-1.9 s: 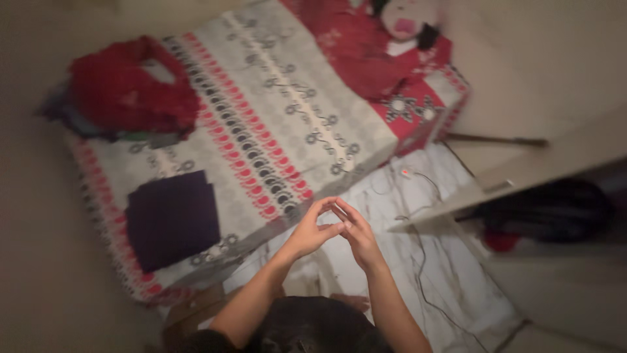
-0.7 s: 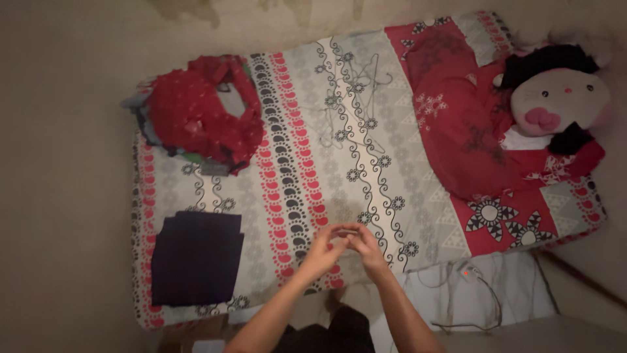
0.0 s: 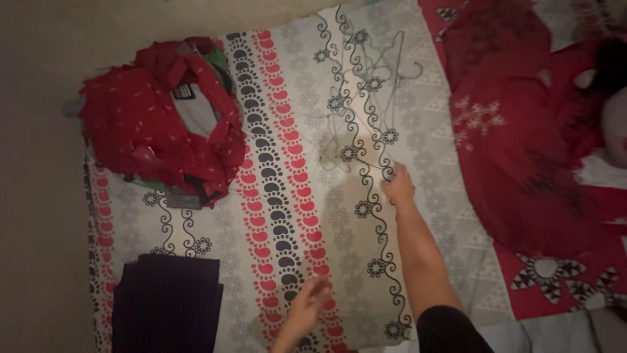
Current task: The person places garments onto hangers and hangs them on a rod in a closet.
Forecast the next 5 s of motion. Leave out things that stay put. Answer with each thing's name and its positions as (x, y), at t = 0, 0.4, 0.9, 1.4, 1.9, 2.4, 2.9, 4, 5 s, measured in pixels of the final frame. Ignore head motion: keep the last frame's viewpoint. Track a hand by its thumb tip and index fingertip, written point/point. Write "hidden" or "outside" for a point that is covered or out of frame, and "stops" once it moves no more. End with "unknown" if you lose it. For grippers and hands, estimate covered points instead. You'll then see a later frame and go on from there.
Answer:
red patterned collared shirt: (157, 123) (157, 123) (157, 123) (157, 123) (156, 108) (147, 175) outside outside outside
wire hanger: (367, 135) (352, 148) (265, 244) (201, 242) (159, 264) (120, 247) (152, 289) (345, 317) outside
left hand: (326, 292)/(325, 280) (325, 280)/(324, 269) (302, 274)/(271, 252) (248, 296)/(230, 270) (206, 311)/(211, 286) (181, 302)/(176, 274) (211, 315)/(216, 295) (308, 297)/(289, 264) outside
right hand: (382, 181)/(398, 161) (371, 184)/(381, 177) (290, 276)/(287, 270) (251, 240)/(250, 224) (211, 131)/(221, 109) (198, 204)/(206, 187) (230, 293)/(193, 312) outside/(289, 316) outside

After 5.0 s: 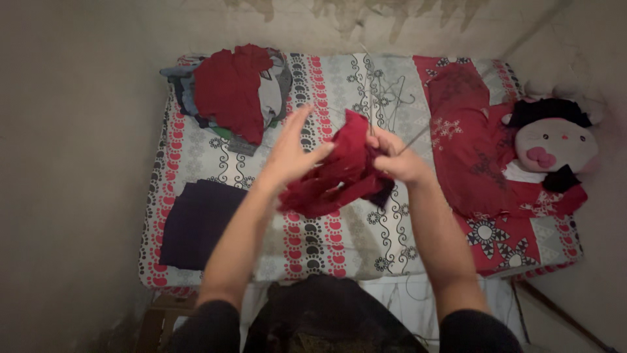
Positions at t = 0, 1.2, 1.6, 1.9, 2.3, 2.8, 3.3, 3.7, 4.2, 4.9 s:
red patterned collared shirt: (338, 172) (355, 170) (333, 165) (327, 173) (346, 126) (360, 116) (354, 121) (300, 153) (292, 166) (261, 148)
wire hanger: (394, 126) (397, 80) (325, 68) (373, 59) (459, 44) (460, 31) (438, 27) (403, 106) (380, 153) (333, 132)
left hand: (328, 146)/(316, 115) (361, 121)/(361, 111) (324, 90)/(336, 90) (334, 85)/(320, 74) (327, 86)/(324, 83) (349, 106)/(350, 71) (337, 96)/(336, 85) (279, 72)/(283, 66) (305, 120)/(300, 112) (343, 107)/(313, 75)
right hand: (375, 162)/(377, 145) (379, 106)/(380, 90) (348, 134)/(364, 125) (363, 93)/(379, 95) (394, 64)/(413, 73) (410, 49)/(433, 63) (397, 61)/(423, 68) (422, 134)/(456, 118) (384, 180)/(406, 171) (357, 162)/(354, 161)

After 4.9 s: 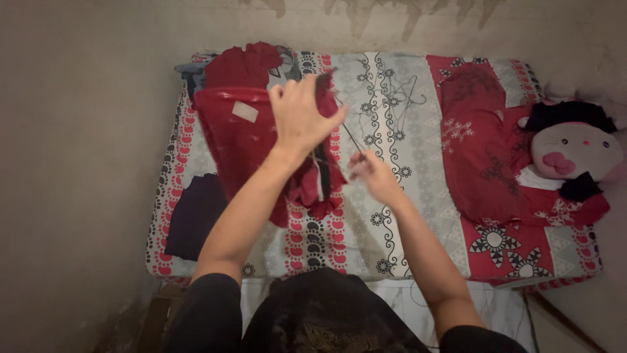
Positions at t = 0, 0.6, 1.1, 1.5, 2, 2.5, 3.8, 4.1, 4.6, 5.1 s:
red patterned collared shirt: (260, 147) (288, 161) (321, 156) (326, 150) (327, 155) (361, 139) (361, 140) (355, 121) (363, 114) (370, 117)
wire hanger: (338, 132) (322, 116) (321, 115) (333, 103) (362, 108) (411, 74) (403, 67) (413, 59) stops
left hand: (346, 108)/(316, 75) (319, 86)/(279, 62) (318, 86)/(288, 65) (329, 78)/(301, 60) (377, 112)/(360, 81) (358, 157)/(348, 133) (365, 114)/(363, 98) (367, 124)/(362, 100) (370, 143)/(364, 133) (365, 88)/(360, 70)
right hand: (361, 163)/(359, 162) (344, 146)/(339, 145) (414, 123)/(416, 112) (421, 150)/(431, 136) (386, 133)/(386, 124) (426, 101)/(431, 93) (409, 97)/(422, 93) (413, 91)/(419, 79) (425, 84)/(433, 78) (420, 91)/(430, 80)

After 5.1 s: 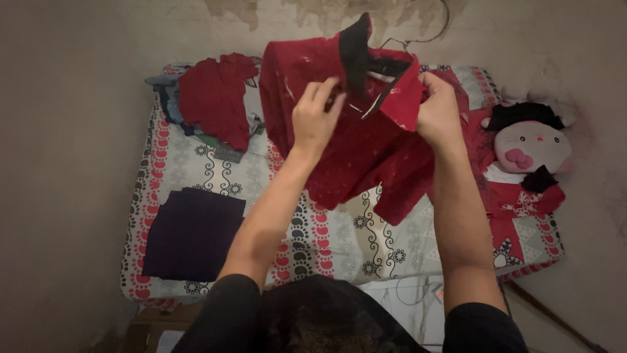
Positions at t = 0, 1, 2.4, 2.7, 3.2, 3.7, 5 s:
red patterned collared shirt: (348, 123) (333, 172) (331, 177) (327, 179) (326, 183) (325, 184) (340, 183)
wire hanger: (384, 64) (351, 121) (336, 134) (331, 140) (325, 149) (332, 146) (357, 146)
left hand: (341, 95)/(335, 79) (340, 155)/(339, 147) (331, 158)/(332, 152) (323, 163)/(328, 163) (324, 165)/(327, 167) (327, 169)/(331, 167) (348, 176)/(348, 169)
right hand: (392, 97)/(400, 87) (348, 150)/(353, 137) (341, 161)/(339, 154) (338, 165)/(337, 158) (333, 174)/(334, 165) (338, 172)/(339, 168) (355, 177)/(350, 170)

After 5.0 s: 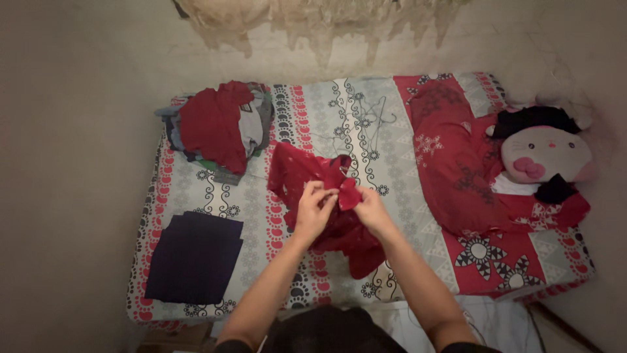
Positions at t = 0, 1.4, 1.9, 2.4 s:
red patterned collared shirt: (328, 206) outside outside outside
wire hanger: (343, 169) outside outside hidden
left hand: (335, 199)/(335, 192) outside outside outside
right hand: (344, 198)/(338, 192) outside outside unknown

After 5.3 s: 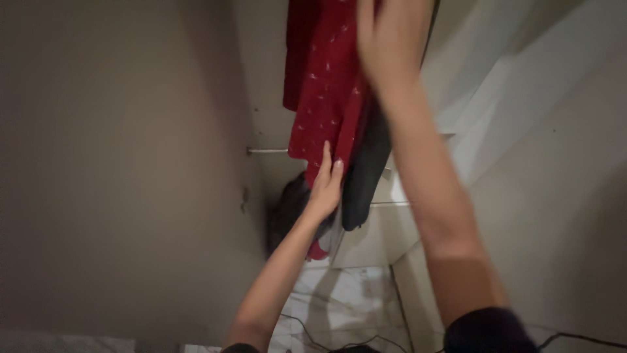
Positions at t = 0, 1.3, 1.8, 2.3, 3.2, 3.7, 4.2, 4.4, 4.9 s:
left hand: (338, 160)/(324, 140) outside unknown
right hand: (362, 36)/(383, 2) outside unknown

